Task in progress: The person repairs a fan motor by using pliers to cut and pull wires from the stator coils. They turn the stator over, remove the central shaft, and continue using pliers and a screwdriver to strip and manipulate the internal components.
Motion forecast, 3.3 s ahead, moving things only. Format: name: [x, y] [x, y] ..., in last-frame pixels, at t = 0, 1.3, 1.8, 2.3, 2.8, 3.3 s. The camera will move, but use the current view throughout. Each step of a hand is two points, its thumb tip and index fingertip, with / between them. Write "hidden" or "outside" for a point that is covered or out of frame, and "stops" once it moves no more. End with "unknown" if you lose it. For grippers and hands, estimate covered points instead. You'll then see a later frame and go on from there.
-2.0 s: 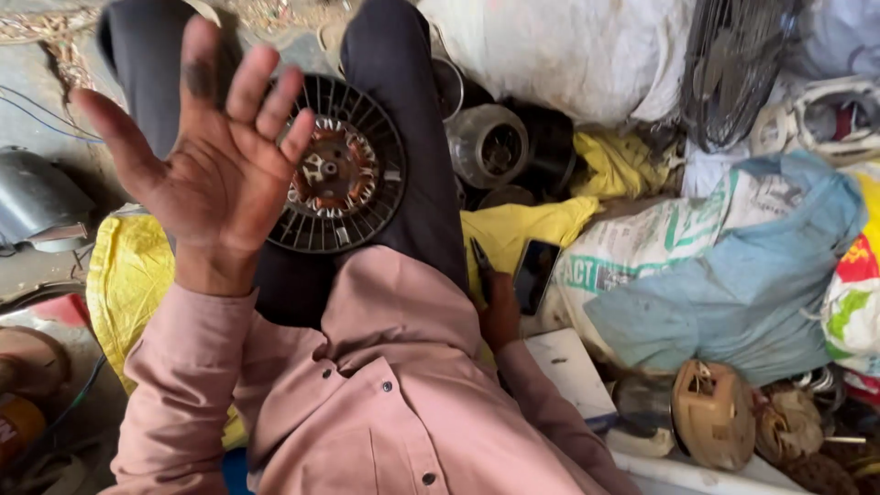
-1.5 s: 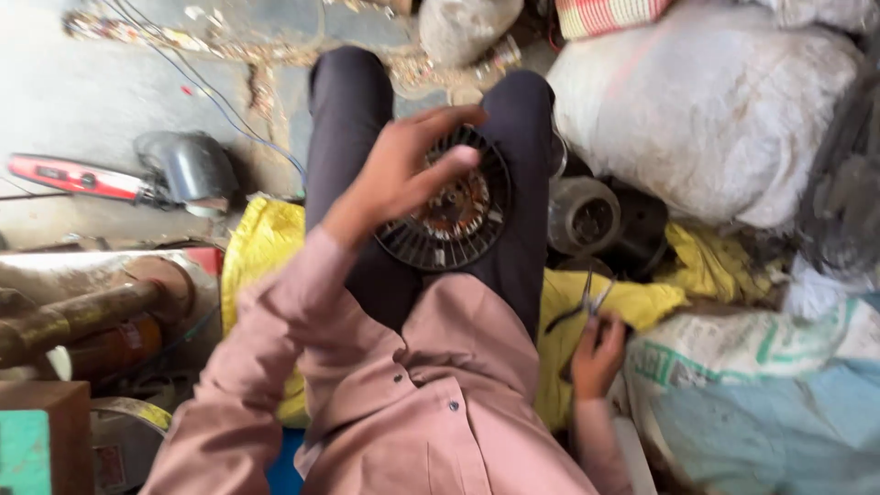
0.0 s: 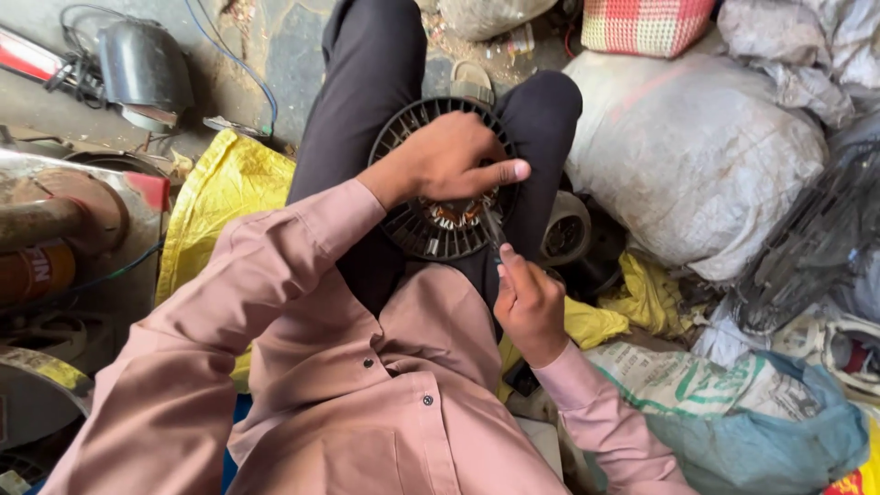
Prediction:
round black fan motor with copper stator: [443, 180] [435, 202] [447, 208] [422, 260] [468, 177] [449, 66]
blue-handled needle-nose pliers: [496, 241] hidden hidden hidden [519, 227] [463, 161]
left hand: [523, 170]/[471, 177] [536, 158]/[523, 160] [546, 163]/[521, 170] [478, 172]/[486, 149] [410, 239]/[417, 225] [415, 99]/[413, 100]

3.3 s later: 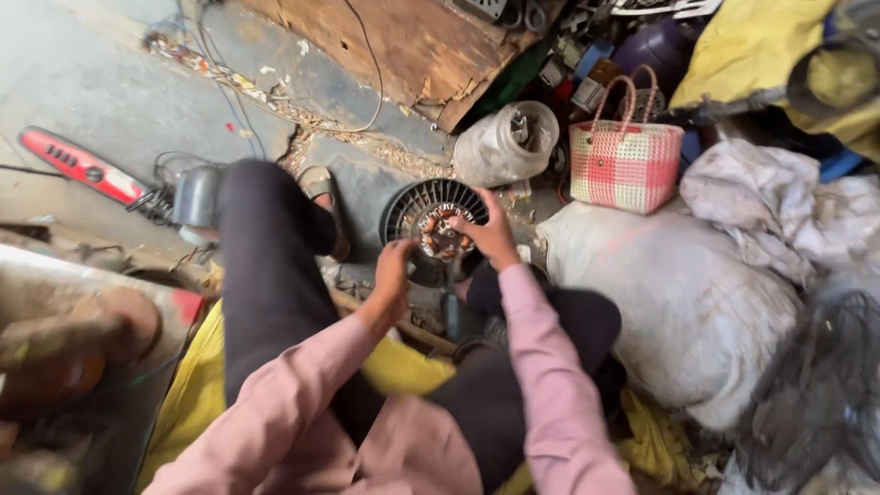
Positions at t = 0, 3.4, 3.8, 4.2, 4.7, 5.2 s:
round black fan motor with copper stator: [436, 231] hidden hidden [355, 197] stops
blue-handled needle-nose pliers: [451, 300] hidden hidden hidden hidden [511, 324]
yellow-handled tin snips: hidden outside outside outside [195, 245] [383, 337]
left hand: [412, 246]/[413, 243] outside outside outside [174, 188]/[174, 190] [442, 291]/[416, 301]

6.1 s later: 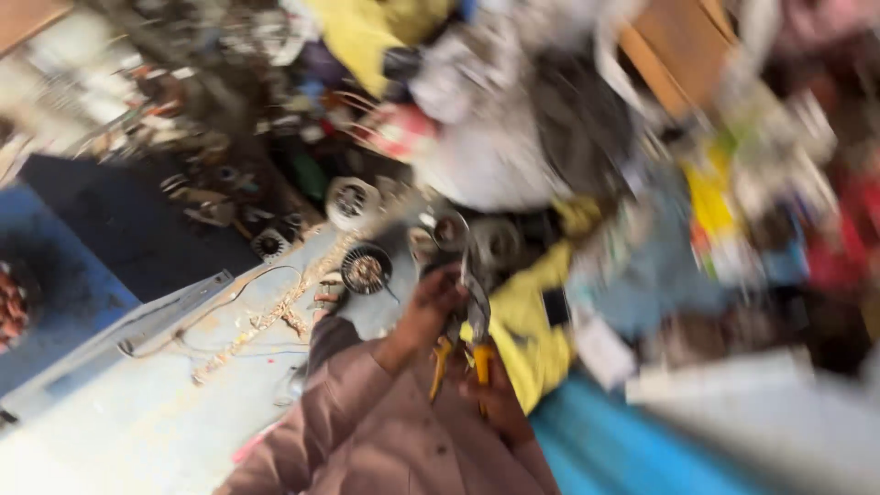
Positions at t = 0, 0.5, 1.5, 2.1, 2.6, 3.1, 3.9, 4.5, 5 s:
round black fan motor with copper stator: [366, 269] [366, 269] [366, 269] [366, 269] [366, 269] [406, 258] [412, 308] [427, 354] [423, 360]
blue-handled needle-nose pliers: [390, 293] hidden hidden hidden hidden [437, 293] [460, 328] [475, 382] [465, 370]
yellow-handled tin snips: [467, 323] [413, 318] [422, 318] [87, 184] hidden hidden hidden hidden hidden
left hand: [462, 290]/[465, 270] [397, 296]/[399, 286] [405, 310]/[416, 305] [110, 206]/[103, 211] [316, 294]/[306, 291] [396, 270]/[387, 269] [393, 330]/[389, 316] [434, 401]/[413, 377] [429, 330]/[435, 324]
right hand: [461, 386]/[464, 334] [426, 369]/[414, 335] [431, 337]/[416, 306] unknown

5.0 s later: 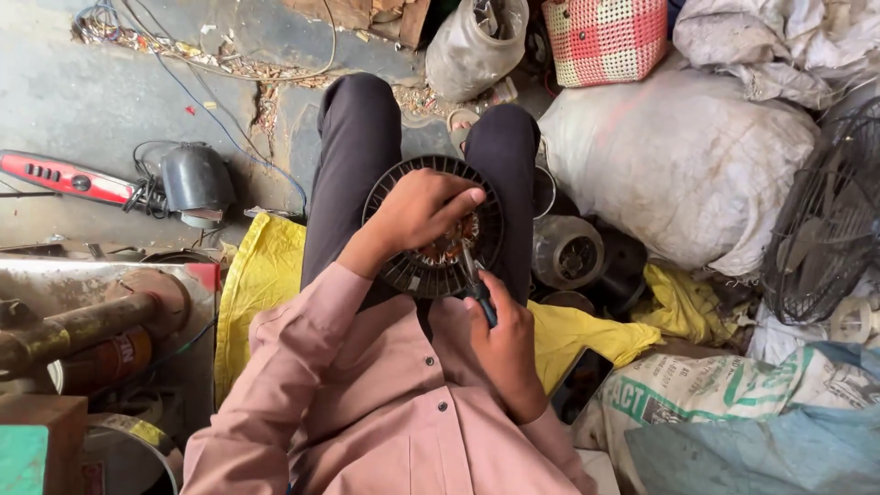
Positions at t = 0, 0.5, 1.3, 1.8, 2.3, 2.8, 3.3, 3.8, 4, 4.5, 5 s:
round black fan motor with copper stator: [432, 228] [432, 218] [418, 210] [414, 204] [433, 214] [422, 214] [408, 212] [406, 226] [422, 211] stops
blue-handled needle-nose pliers: [476, 282] [490, 247] [489, 258] [482, 260] [476, 263] [488, 259] [561, 240] [525, 234] [535, 233] [537, 245] [551, 258]
left hand: [478, 192]/[473, 193] [470, 172]/[463, 190] [466, 169]/[465, 177] [465, 172]/[463, 178] [455, 191]/[467, 185] [463, 183]/[468, 182] [444, 175]/[450, 170] [441, 174]/[430, 165] [475, 138]/[456, 125] [553, 126]/[546, 121] [534, 90]/[525, 75]
right hand: [472, 293]/[481, 268] [492, 256]/[488, 231] [503, 312]/[480, 278] [500, 314]/[490, 288] [498, 310]/[478, 287] [510, 286]/[499, 273] [552, 264]/[556, 251] [527, 239]/[525, 235] [537, 249]/[530, 238] [532, 263]/[525, 250] [545, 273]/[539, 263]

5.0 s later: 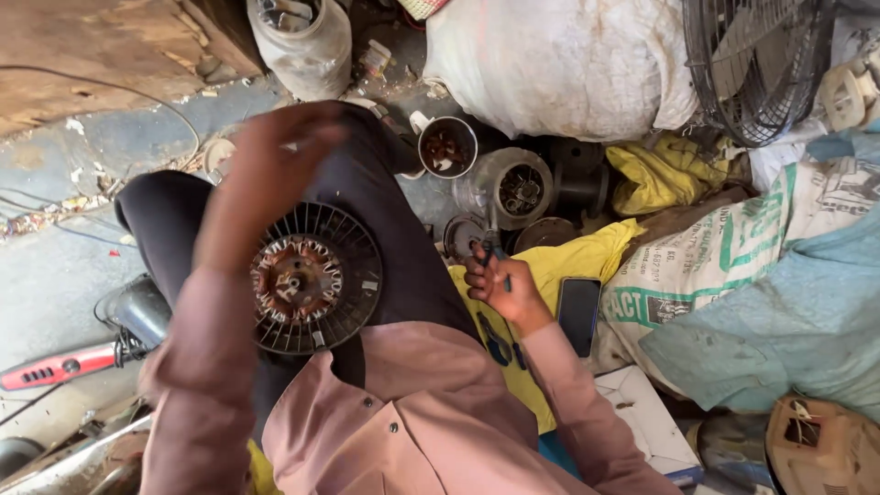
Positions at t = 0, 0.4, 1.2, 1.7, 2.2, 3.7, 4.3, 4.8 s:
round black fan motor with copper stator: [300, 279] [318, 271] [323, 259] [322, 263] [317, 256] [319, 258] [304, 262] [307, 260]
blue-handled needle-nose pliers: [494, 250] [411, 333] [394, 325] [408, 305] [387, 303] [376, 278] [383, 286] [376, 295]
left hand: [340, 135]/[335, 119] [303, 226]/[324, 210] [315, 221]/[337, 221] [307, 226]/[330, 213] [302, 216]/[329, 226] [289, 211]/[317, 222] [278, 219]/[301, 202] [290, 222]/[307, 205]
right hand: [493, 267]/[486, 258] [458, 374]/[422, 354] [427, 358]/[401, 344] [426, 345]/[414, 324] [404, 343]/[399, 325] [392, 310]/[392, 291] [392, 324]/[390, 306] [396, 342]/[390, 318]

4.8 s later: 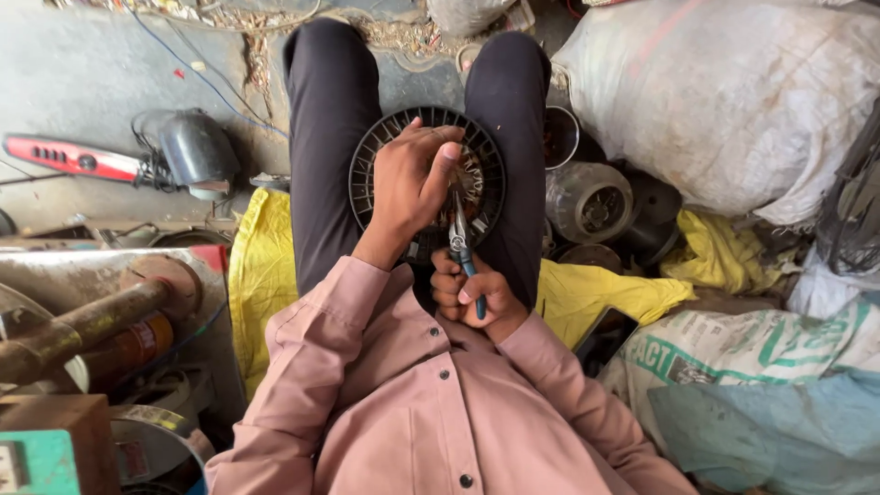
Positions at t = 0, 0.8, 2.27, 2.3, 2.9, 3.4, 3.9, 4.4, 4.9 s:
round black fan motor with copper stator: [428, 184] [428, 196] [443, 170] [444, 171] [448, 175] [445, 185] [434, 181] stops
blue-handled needle-nose pliers: [462, 247] [558, 270] [477, 264] [476, 264] [470, 258] [476, 259] [477, 245] [476, 256] [485, 249]
left hand: [454, 141]/[460, 131] [445, 141]/[460, 142] [437, 227]/[431, 219] [437, 226]/[431, 219] [438, 230]/[432, 216] [492, 139]/[483, 156] [481, 126]/[478, 148] [484, 133]/[482, 156] [485, 126]/[453, 158]
right hand: [468, 299]/[464, 274] [535, 309]/[543, 297] [499, 305]/[474, 286] [499, 304]/[474, 285] [476, 297]/[463, 281] [485, 296]/[473, 280] [486, 287]/[480, 271] [472, 288]/[476, 283] [484, 308]/[467, 261]

